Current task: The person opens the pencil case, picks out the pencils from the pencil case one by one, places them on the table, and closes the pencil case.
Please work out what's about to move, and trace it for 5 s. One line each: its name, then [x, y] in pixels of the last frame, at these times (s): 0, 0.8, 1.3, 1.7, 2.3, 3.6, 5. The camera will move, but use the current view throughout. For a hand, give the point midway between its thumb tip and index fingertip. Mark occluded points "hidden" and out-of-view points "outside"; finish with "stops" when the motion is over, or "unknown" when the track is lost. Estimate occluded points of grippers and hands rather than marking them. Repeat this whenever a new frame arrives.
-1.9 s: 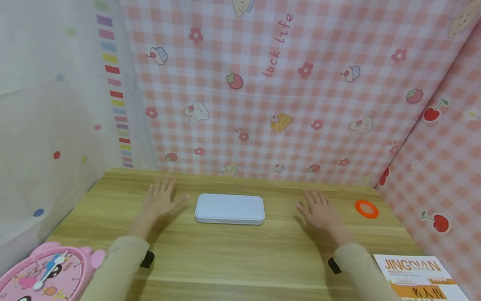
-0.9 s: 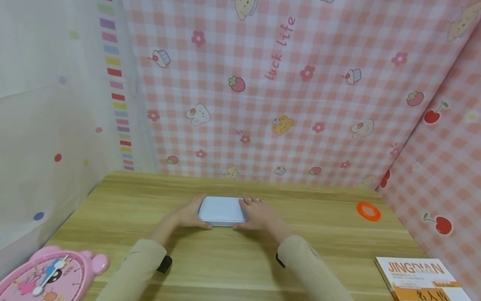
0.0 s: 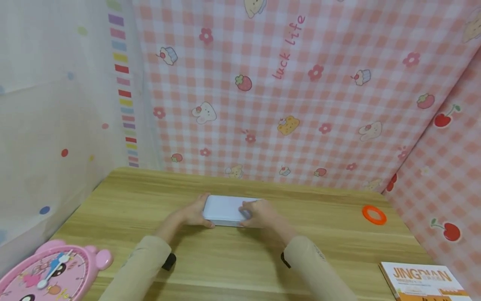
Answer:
red striped pencil: hidden hidden [238, 204] [238, 204] [238, 204] [236, 202] [295, 203]
right hand: [241, 215] [258, 206] [263, 184] unknown

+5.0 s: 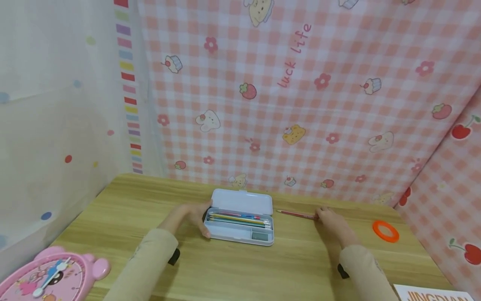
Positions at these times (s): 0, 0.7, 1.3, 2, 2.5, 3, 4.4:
yellow pencil: [238, 220] [238, 220] [238, 220] [236, 217] [248, 211] [294, 213] [300, 217]

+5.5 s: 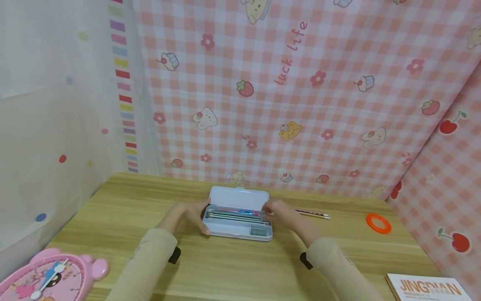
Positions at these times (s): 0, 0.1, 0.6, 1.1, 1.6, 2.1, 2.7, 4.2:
green striped pencil: [238, 216] [238, 216] [237, 216] [250, 203] [284, 206] [303, 211] [303, 213] [311, 213]
right hand: [261, 212] [257, 213] [254, 213] [270, 204] [300, 207] [318, 215] [315, 216] [260, 214]

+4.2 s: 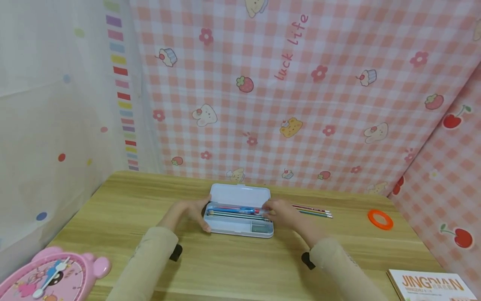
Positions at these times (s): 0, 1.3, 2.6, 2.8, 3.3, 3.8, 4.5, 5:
dark green pencil: [239, 216] [265, 207] [304, 213] [304, 213] [304, 213] [310, 215] stops
right hand: [261, 211] [276, 207] [314, 215] [314, 215] [309, 212] [272, 208] [251, 216] [258, 210]

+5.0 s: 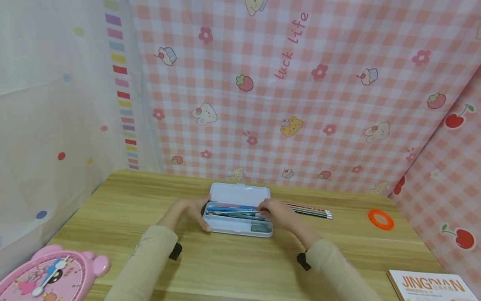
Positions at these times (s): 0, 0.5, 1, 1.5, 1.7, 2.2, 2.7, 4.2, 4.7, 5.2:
teal striped pencil: [240, 212] [267, 206] [301, 212] [304, 215] stops
green striped pencil: hidden [239, 216] [239, 216] [239, 216] [239, 216] [239, 216] [239, 216] [267, 205] [301, 214] [303, 217]
right hand: [257, 210] [285, 204] [312, 211] [313, 215] [314, 215] [308, 213] [267, 210] [279, 207] [309, 214] [312, 217]

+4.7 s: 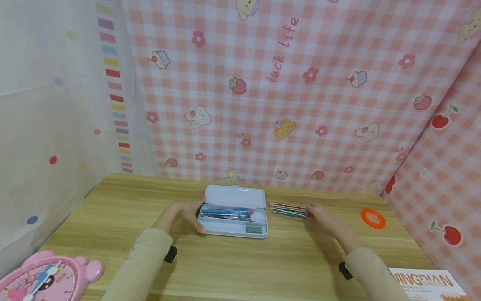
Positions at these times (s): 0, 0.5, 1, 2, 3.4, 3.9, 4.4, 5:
blue-grey striped pencil: [234, 219] [234, 219] [234, 219] [232, 219] [280, 209] [298, 217] [300, 220] [300, 220]
right hand: [302, 214] [306, 218] [305, 217] [247, 217] [292, 211] [308, 219] [312, 221] [306, 218]

